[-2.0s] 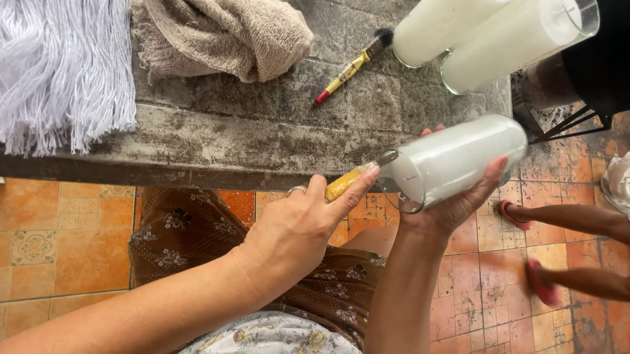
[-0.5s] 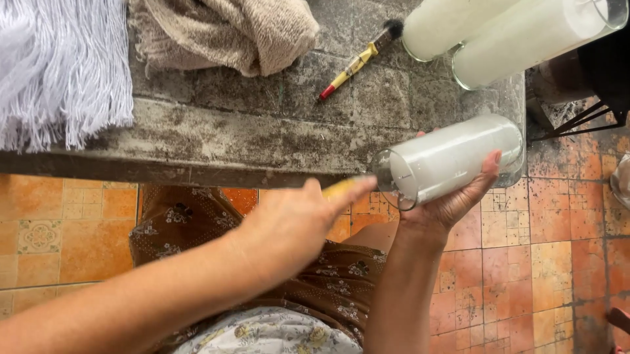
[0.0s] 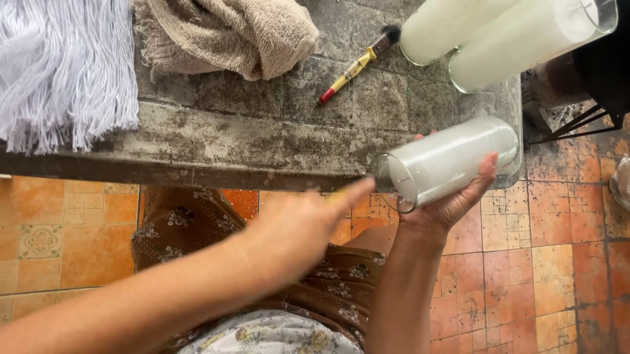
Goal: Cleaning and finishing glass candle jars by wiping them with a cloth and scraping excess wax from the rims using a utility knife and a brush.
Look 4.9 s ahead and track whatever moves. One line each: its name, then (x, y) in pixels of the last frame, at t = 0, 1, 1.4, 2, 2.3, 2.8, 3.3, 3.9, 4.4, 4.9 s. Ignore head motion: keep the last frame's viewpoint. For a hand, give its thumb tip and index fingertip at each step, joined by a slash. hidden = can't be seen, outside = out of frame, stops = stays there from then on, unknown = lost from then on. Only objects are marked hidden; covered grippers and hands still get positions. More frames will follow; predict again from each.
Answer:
white candle in glass jar: (448, 160) (462, 157) (449, 159) (462, 156) (467, 157) (460, 157) (460, 151) (461, 150) (482, 132) (487, 103)
red utility knife with yellow tape: (335, 197) (341, 209) (341, 200) (341, 185) (346, 180) (334, 179) (343, 174) (365, 216) (327, 132) (257, 70)
left hand: (315, 225)/(377, 184) (324, 234)/(373, 186) (328, 233)/(373, 192) (335, 213)/(372, 172) (321, 212)/(377, 170) (321, 214)/(375, 169) (323, 205)/(381, 162) (334, 225)/(378, 190) (307, 162)/(314, 125) (318, 94)/(323, 42)
right hand: (491, 159)/(472, 128) (514, 162)/(488, 124) (498, 158)/(475, 124) (518, 161)/(490, 119) (525, 162)/(493, 122) (516, 157)/(486, 122) (511, 149)/(487, 117) (500, 151)/(488, 120) (498, 120)/(422, 104) (481, 134)/(416, 115)

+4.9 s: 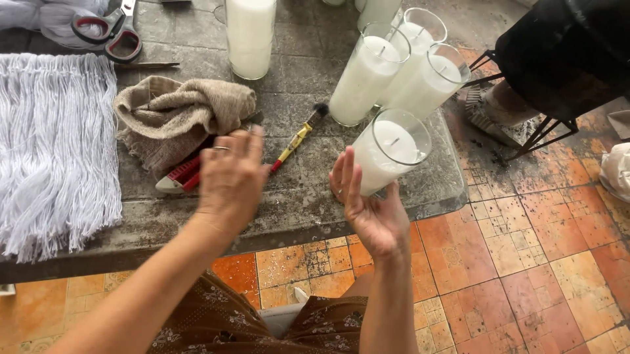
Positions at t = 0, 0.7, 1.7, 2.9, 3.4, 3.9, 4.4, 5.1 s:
white candle in glass jar: (386, 152) (392, 173) (385, 233) (391, 218) (402, 214) (396, 222) (407, 219) (398, 215)
yellow brush with red tip: (298, 140) (284, 154) (316, 278) (281, 268) (250, 248) (279, 302) (293, 251) (302, 249)
left hand: (263, 169)/(256, 133) (302, 154)/(293, 154) (320, 278)/(317, 287) (275, 277)/(277, 280) (255, 261)/(257, 265) (285, 297)/(279, 300) (294, 264)/(290, 269) (312, 242)/(306, 266)
right hand: (393, 176)/(335, 172) (350, 191)/(388, 156) (388, 228)/(376, 213) (384, 206)/(395, 201) (399, 206)/(419, 199) (388, 209)/(416, 197) (396, 207)/(429, 194) (384, 205)/(405, 200)

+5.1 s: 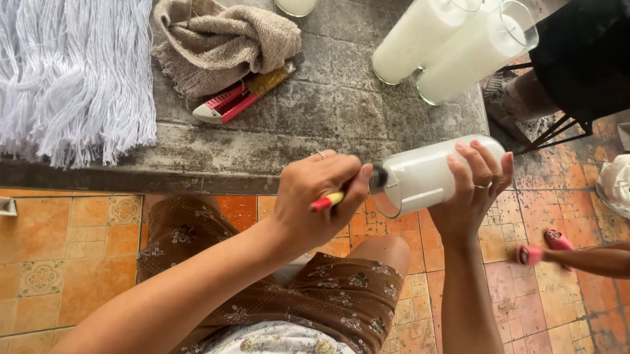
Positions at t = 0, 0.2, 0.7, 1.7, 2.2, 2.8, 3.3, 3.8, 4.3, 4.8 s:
white candle in glass jar: (437, 175) (441, 174) (458, 178) (459, 181) (461, 176) (427, 215) (444, 199) (440, 197) (428, 183) (451, 172)
yellow brush with red tip: (345, 193) (345, 201) (370, 205) (348, 238) (316, 155) (465, 192) (426, 183) (388, 216) (369, 195) (366, 196)
left hand: (370, 180)/(354, 206) (369, 183)/(360, 209) (379, 183)/(374, 211) (370, 221)/(358, 235) (362, 136)/(352, 157) (490, 153)/(480, 160) (457, 168)/(433, 173) (415, 191)/(407, 197) (396, 175)/(382, 188) (387, 186)/(369, 205)
right hand: (423, 164)/(449, 159) (436, 163)/(453, 168) (457, 182)/(472, 181) (471, 184)/(486, 179) (402, 185)/(448, 147) (393, 227)/(411, 179) (412, 223)/(449, 172) (420, 225)/(439, 171) (427, 208)/(449, 160) (439, 163)/(464, 157)

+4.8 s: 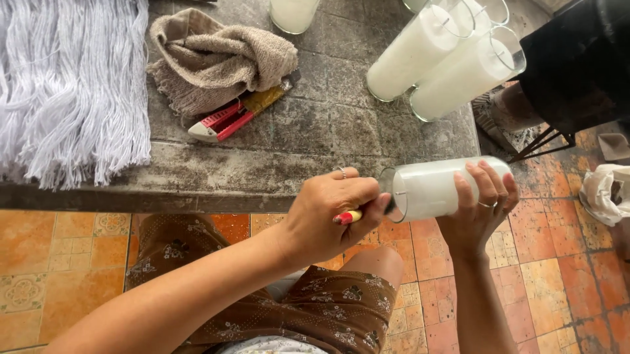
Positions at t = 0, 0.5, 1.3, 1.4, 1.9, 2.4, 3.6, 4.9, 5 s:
white candle in glass jar: (443, 189) (447, 154) (406, 137) (401, 140) (396, 146) (403, 138) (409, 124) (418, 143) (417, 145)
yellow brush with red tip: (360, 212) (346, 165) stops
beige cloth: (220, 61) (220, 61) (372, 1) (405, 7) (430, 103) (396, 93) (383, 100) (465, 88) (465, 90)
left hand: (382, 207)/(364, 225) (297, 136)/(326, 117) (448, 42)/(434, 51) (449, 93)/(442, 103) (423, 95)/(422, 93) (448, 63)/(439, 68) (468, 12)/(456, 33) (472, 141)/(543, 74) (467, 142)/(536, 81)
right hand: (431, 179)/(455, 174) (391, 170)/(442, 136) (359, 151)/(426, 137) (357, 147)/(427, 139) (352, 156)/(424, 141) (362, 154)/(429, 137) (366, 137)/(424, 135) (388, 134)/(436, 133) (385, 132)/(437, 133)

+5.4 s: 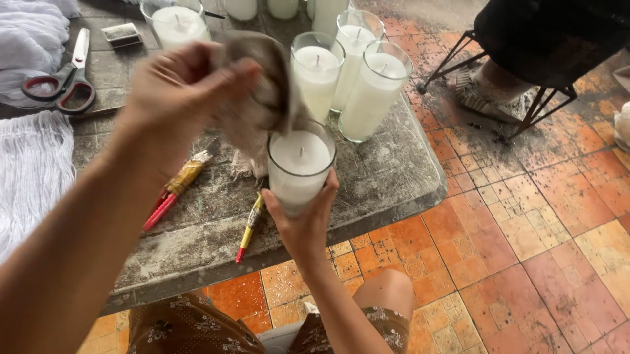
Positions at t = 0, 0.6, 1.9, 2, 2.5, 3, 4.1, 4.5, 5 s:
white candle in glass jar: (299, 169) (296, 186) (299, 178) (300, 180) (304, 190) (306, 187) (303, 180) (307, 191) (311, 175)
beige cloth: (256, 98) (296, 135) (256, 129) (242, 114) (286, 168) (263, 167) (214, 129) (269, 194) (258, 172)
left hand: (253, 82)/(250, 69) (296, 149)/(284, 151) (273, 84)/(274, 93) (245, 65)/(250, 64) (312, 132)/(310, 148) (288, 127)/(300, 130) (221, 87)/(238, 80) (307, 133)/(313, 139) (271, 129)/(274, 125)
right hand: (265, 196)/(321, 166) (265, 219)/(307, 157) (258, 206)/(322, 175) (265, 218)/(321, 177) (288, 226)/(302, 161) (285, 222)/(304, 162) (270, 215)/(323, 168) (277, 219)/(307, 161) (266, 200)/(325, 175)

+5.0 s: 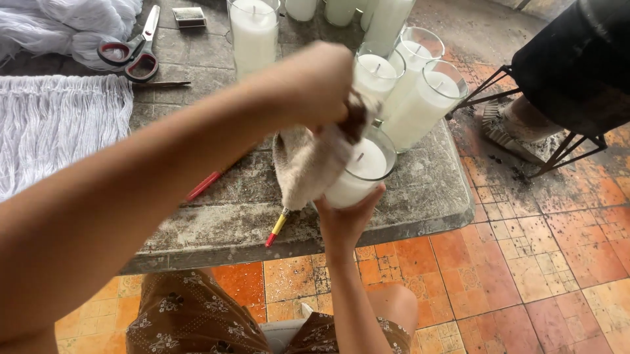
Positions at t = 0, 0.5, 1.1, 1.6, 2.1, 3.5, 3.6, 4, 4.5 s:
white candle in glass jar: (358, 170) (352, 173) (349, 173) (356, 167) (352, 173) (358, 182) (360, 183) (364, 181) (368, 167)
beige cloth: (315, 157) (386, 134) (385, 135) (312, 145) (385, 133) (385, 145) (299, 119) (322, 159) (324, 104)
left hand: (336, 119)/(338, 116) (357, 124)/(363, 129) (368, 120)/(366, 124) (352, 113)/(365, 109) (365, 120)/(362, 126) (359, 131)/(353, 131) (377, 136)/(375, 138) (385, 128)/(390, 131) (340, 64)/(351, 69)
right hand: (312, 186)/(370, 173) (311, 178)/(378, 164) (307, 175)/(369, 166) (312, 175)/(373, 170) (310, 173)/(371, 169) (326, 193)/(375, 164) (325, 195)/(373, 167) (328, 200)/(372, 170) (326, 179)/(390, 178)

